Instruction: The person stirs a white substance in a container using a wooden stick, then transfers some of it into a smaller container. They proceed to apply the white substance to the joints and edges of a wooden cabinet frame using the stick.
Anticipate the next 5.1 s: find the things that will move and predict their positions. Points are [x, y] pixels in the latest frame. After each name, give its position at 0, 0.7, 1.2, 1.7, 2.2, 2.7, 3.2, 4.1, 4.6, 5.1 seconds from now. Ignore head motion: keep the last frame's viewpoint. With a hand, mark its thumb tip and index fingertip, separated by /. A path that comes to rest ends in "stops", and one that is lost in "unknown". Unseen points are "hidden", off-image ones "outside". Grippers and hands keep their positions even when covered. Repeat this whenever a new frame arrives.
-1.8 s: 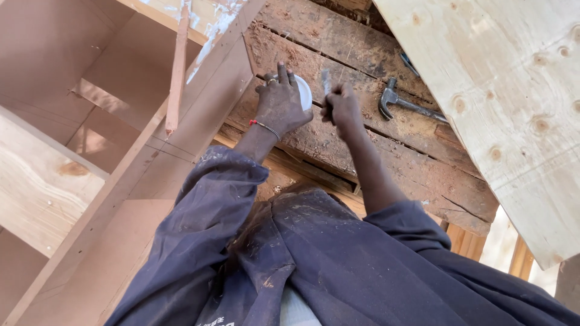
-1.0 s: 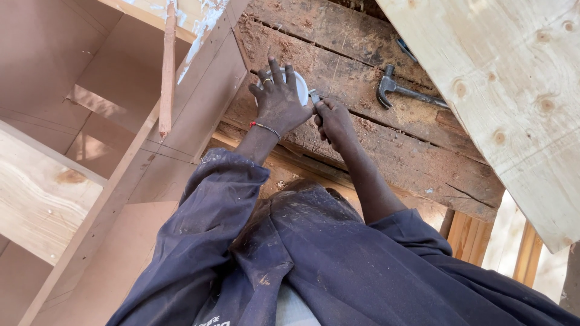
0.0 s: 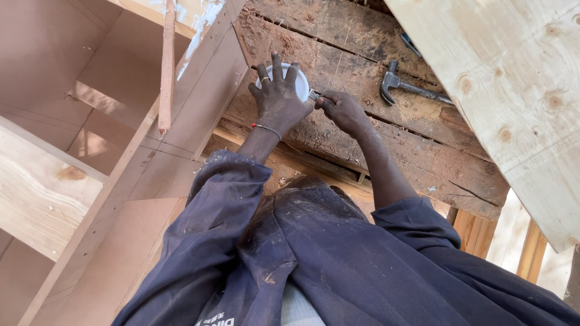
white plastic glue tub: [296, 90] [294, 90] [293, 90] [292, 97] [294, 121] [290, 122] [293, 121] [293, 114] [302, 121] [306, 123]
round white plastic lid: [289, 84] [289, 84] [289, 84] [289, 92] [292, 115] [287, 114] [288, 115] [287, 109] [296, 115] [302, 115]
small metal knife blade: [315, 95] [313, 92] [313, 92] [330, 88] hidden hidden hidden hidden hidden hidden
left hand: [320, 104]/[293, 64] [309, 105]/[290, 61] [306, 105]/[289, 60] [312, 114]/[278, 67] [296, 115]/[266, 88] [269, 93]/[271, 97] [271, 95]/[273, 99] [269, 94]/[272, 96] [285, 98]/[285, 102] [280, 82]/[292, 92]
right hand: [317, 98]/[320, 112] [309, 92]/[318, 108] [308, 94]/[315, 98] [329, 90]/[332, 105] [318, 64]/[320, 66] [279, 77]/[292, 83] [279, 79]/[289, 87] [289, 73]/[296, 81] [284, 80]/[293, 79] [288, 78]/[300, 82]

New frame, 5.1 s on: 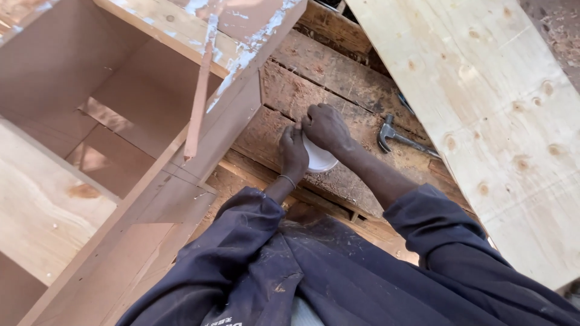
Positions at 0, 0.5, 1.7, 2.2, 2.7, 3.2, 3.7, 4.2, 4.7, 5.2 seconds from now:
left hand: [299, 120]/[306, 130] [297, 122]/[306, 135] [295, 124]/[315, 134] [293, 123]/[311, 130] [289, 135]/[298, 138] [287, 124]/[322, 135] [279, 129]/[318, 130] [280, 130]/[309, 133] [297, 124]/[315, 128] [293, 127]/[312, 133]
right hand: [303, 117]/[313, 122] [304, 118]/[309, 123] [300, 134]/[317, 132] [301, 132]/[318, 133] [324, 131]/[327, 132] [306, 142]/[321, 136] [305, 145]/[320, 136] [326, 130]/[328, 126] [305, 132]/[317, 129] [306, 135]/[314, 128]

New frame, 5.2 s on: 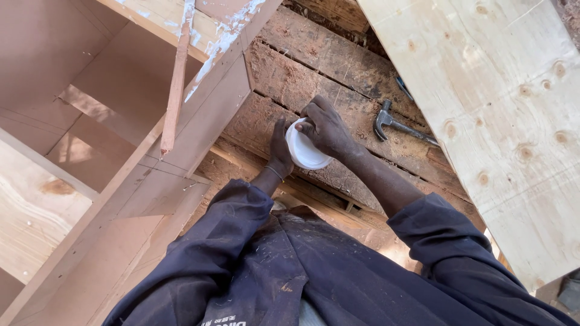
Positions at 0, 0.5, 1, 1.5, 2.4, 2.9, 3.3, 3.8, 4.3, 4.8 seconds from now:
white plastic glue tub: [306, 152] [313, 149] [307, 148] [307, 146] [313, 141] [313, 141] [323, 135] [315, 134] [339, 75] [340, 61]
round white plastic lid: [307, 145] [314, 139] [309, 139] [310, 136] [317, 128] [317, 128] [324, 129] [317, 128] [341, 69] [346, 52]
small metal knife blade: hidden hidden hidden hidden hidden [354, 13] outside hidden hidden hidden
left hand: [283, 116]/[303, 122] [285, 117]/[301, 125] [291, 105]/[316, 110] [289, 107]/[310, 112] [276, 116]/[295, 115] [279, 119]/[297, 119] [333, 155]/[304, 98] [326, 152]/[295, 105] [355, 86]/[317, 49] [356, 77]/[321, 38]
right hand: [295, 126]/[304, 117] [310, 107]/[316, 101] [309, 111]/[319, 115] [306, 113]/[314, 111] [354, 88]/[355, 87] [382, 22]/[380, 22] outside [327, 104]/[328, 97] [336, 36]/[334, 32] [347, 20]/[345, 23]

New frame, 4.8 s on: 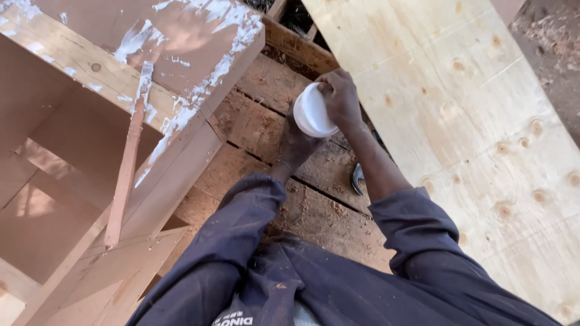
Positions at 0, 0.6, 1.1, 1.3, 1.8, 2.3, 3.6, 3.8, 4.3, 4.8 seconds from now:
round white plastic lid: [318, 110] [341, 96] [372, 114] [322, 129] [222, 212] [162, 308] outside outside outside outside
long wooden glue stick: [130, 156] [130, 156] [130, 156] [130, 156] [130, 156] [123, 171] [39, 260] [16, 308] outside outside
left hand: [328, 136]/[291, 98] [327, 130]/[288, 101] [312, 150]/[289, 136] [264, 145]/[293, 134] [165, 221]/[187, 205] outside/[109, 305] outside outside outside outside
right hand: [317, 83]/[315, 85] [351, 66]/[341, 67] [361, 84]/[355, 80] [311, 103]/[306, 98] [212, 162]/[201, 156] [89, 247]/[117, 237] outside outside outside outside

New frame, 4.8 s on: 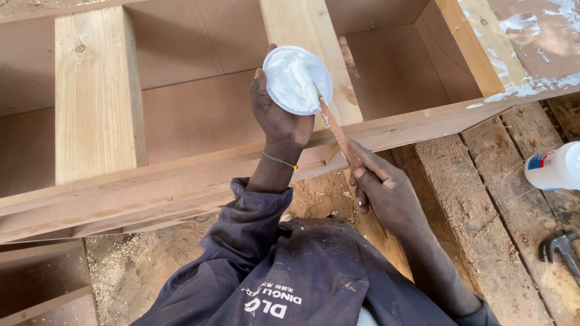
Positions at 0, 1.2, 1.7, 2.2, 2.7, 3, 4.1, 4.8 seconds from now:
round white plastic lid: [297, 80] [227, 14] outside outside outside outside outside [209, 3]
long wooden glue stick: [333, 127] [341, 82] [328, 79] [314, 27] outside [298, 2] [323, 1] [325, 33]
left hand: [258, 71]/[277, 45] [167, 3]/outside outside outside outside outside outside outside
right hand: [357, 173]/[349, 141] [361, 118]/[354, 91] [363, 99]/[345, 78] [344, 49]/[329, 28] [322, 14]/[308, 1] [323, 12]/outside [361, 19]/[341, 3] [357, 49]/[338, 31]

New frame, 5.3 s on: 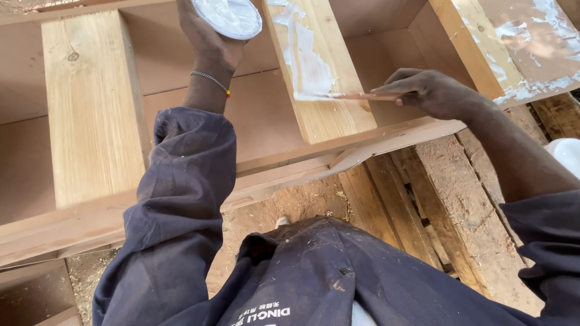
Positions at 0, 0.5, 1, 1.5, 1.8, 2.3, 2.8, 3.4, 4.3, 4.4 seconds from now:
round white plastic lid: [227, 15] [232, 20] [238, 25] [239, 20] [248, 19] [254, 25] [259, 26] [315, 56] [419, 96] [417, 102]
long wooden glue stick: [349, 96] [366, 125] [360, 156] [379, 172] [387, 170] [400, 157] [339, 180] [419, 151] [415, 170] [469, 158]
right hand: [397, 103]/[374, 93] [417, 143]/[397, 129] [406, 182]/[388, 162] [433, 202]/[416, 188] [438, 214]/[423, 193] [429, 206]/[421, 179] [372, 235]/[370, 212] [417, 211]/[425, 187] [462, 210]/[439, 184] [521, 228]/[501, 193]

